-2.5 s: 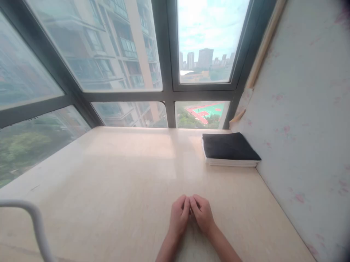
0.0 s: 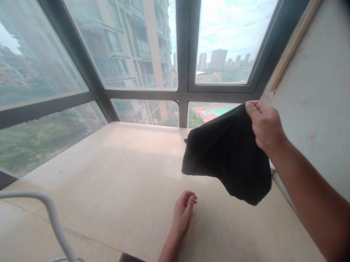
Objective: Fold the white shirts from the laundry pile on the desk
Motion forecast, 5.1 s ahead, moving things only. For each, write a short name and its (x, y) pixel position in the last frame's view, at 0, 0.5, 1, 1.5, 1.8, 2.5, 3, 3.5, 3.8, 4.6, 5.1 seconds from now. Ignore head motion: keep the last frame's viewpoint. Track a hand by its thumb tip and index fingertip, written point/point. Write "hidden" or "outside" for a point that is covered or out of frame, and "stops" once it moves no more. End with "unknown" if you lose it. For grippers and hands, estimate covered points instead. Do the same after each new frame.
black shirt: (230, 154) (184, 212) (177, 193) (163, 217) (173, 206) (138, 169) (150, 173) (146, 169) (145, 169) (142, 172) (141, 172)
right hand: (249, 104)/(241, 107) (193, 201)/(185, 194) (211, 154)/(211, 149) (188, 191)/(180, 181) (224, 191)/(220, 187) (234, 201)/(229, 200) stops

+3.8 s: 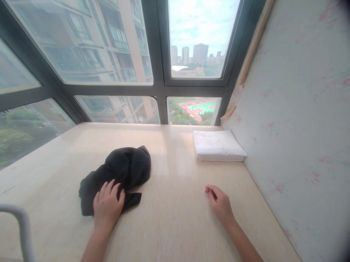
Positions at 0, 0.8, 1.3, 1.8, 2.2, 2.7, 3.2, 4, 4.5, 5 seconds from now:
black shirt: (117, 175) (113, 178) (113, 179) (110, 181) (110, 179) (109, 181) (108, 182) (106, 186) stops
left hand: (121, 191)/(119, 185) (120, 196)/(117, 189) (116, 197)/(114, 189) (100, 202)/(105, 191) (101, 193)/(101, 189) (104, 188)/(102, 195) (110, 195)/(106, 191) (172, 207)/(171, 186) stops
right hand: (211, 192)/(205, 191) (210, 192)/(205, 191) (210, 192)/(205, 191) (210, 192)/(205, 191) (210, 192)/(205, 191) (210, 192)/(205, 190) (210, 189)/(206, 188) (219, 145)/(219, 147) (222, 141)/(222, 142) unknown

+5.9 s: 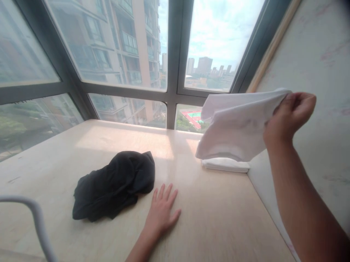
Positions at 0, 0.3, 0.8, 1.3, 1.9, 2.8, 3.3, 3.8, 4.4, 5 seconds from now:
white shirt: (238, 127) (198, 184) (193, 209) (193, 207) (180, 220) (123, 168) (116, 177) (116, 180) stops
cream white shirt: (225, 163) (225, 163) (225, 163) (225, 163) (225, 163) (225, 163) (225, 163) (225, 163) (222, 151) (220, 148)
left hand: (179, 210)/(178, 190) (175, 211)/(178, 192) (167, 196)/(170, 190) (176, 193)/(173, 189) (178, 198)/(172, 183) (83, 129)/(95, 143) (134, 173)/(130, 174) (179, 185)/(177, 176) unknown
right hand: (264, 104)/(253, 105) (213, 145)/(213, 147) (190, 206)/(187, 206) (209, 169)/(205, 171) (213, 178)/(209, 177) (223, 191)/(218, 191) (222, 192)/(217, 191) (227, 181)/(223, 180) (224, 152)/(223, 153) (231, 139)/(229, 141)

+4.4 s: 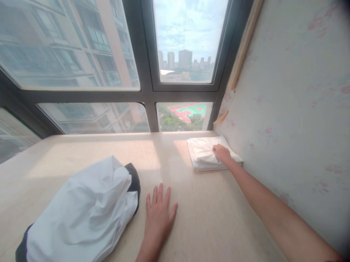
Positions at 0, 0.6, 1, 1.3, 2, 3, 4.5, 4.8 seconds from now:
cream white shirt: (212, 152) (211, 150) (221, 129) (214, 158) (198, 226) (89, 211) (87, 216) (87, 216)
white shirt: (211, 167) (211, 167) (211, 167) (211, 167) (211, 167) (211, 167) (211, 167) (210, 154)
right hand: (215, 150)/(214, 151) (220, 137)/(219, 138) (260, 86)/(255, 84) unknown

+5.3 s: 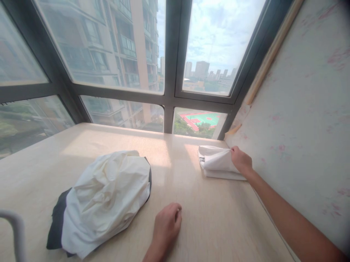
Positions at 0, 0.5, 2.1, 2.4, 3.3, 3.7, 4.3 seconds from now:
white shirt: (220, 159) hidden (193, 189) (138, 160) (99, 193) stops
white shirt: (223, 175) (223, 175) (223, 175) (223, 175) (223, 175) (223, 175) (221, 163)
left hand: (177, 213)/(181, 214) (177, 213)/(181, 213) (177, 156)/(181, 157) (92, 98)/(113, 104) (157, 191)/(157, 181) (186, 205)/(182, 215) (185, 205)/(181, 214)

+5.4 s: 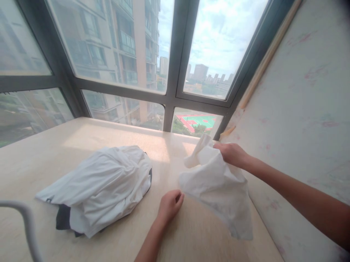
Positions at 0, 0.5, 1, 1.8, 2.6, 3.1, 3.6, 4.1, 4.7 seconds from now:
white shirt: (219, 186) (217, 182) (208, 199) (203, 187) (114, 179) stops
left hand: (181, 196)/(180, 202) (182, 193)/(179, 201) (177, 189)/(178, 187) (196, 173)/(195, 175) (116, 174)/(106, 176) (112, 168)/(98, 171) (176, 200)/(177, 210) (196, 209)/(193, 221) (196, 209)/(194, 220)
right hand: (221, 137)/(219, 140) (239, 131)/(235, 126) (240, 180)/(236, 176) (243, 196)/(238, 192) (242, 197)/(238, 194) (243, 197)/(238, 193) (219, 199)/(213, 200) (196, 204)/(196, 214) (196, 205)/(196, 214)

